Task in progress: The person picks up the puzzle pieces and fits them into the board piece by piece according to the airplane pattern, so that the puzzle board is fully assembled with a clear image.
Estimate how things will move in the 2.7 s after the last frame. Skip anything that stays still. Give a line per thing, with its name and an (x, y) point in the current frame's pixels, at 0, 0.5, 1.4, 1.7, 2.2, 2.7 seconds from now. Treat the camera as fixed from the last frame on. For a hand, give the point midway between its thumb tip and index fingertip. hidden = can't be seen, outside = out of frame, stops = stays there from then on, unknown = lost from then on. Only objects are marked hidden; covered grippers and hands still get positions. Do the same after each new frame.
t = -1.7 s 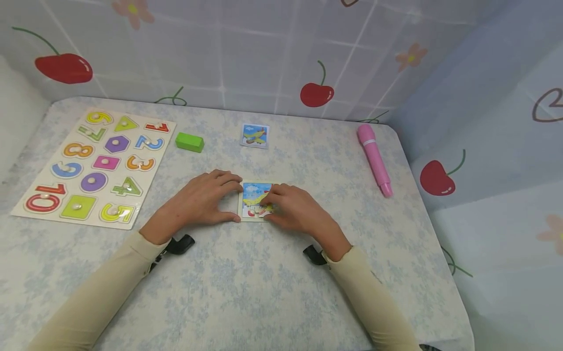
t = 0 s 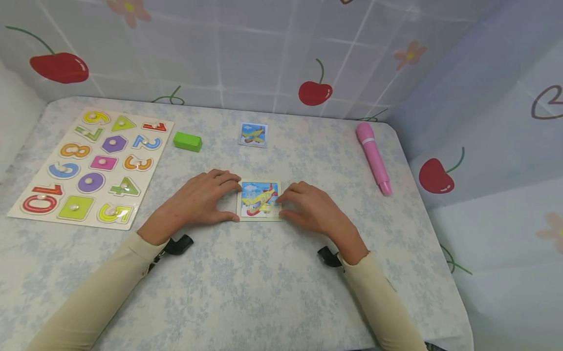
airplane puzzle piece with yellow and blue print: hidden hidden (329, 222) (329, 222) (312, 211) (287, 209)
right hand: (283, 210) (308, 212) (329, 226) (329, 225) (312, 217) (287, 213)

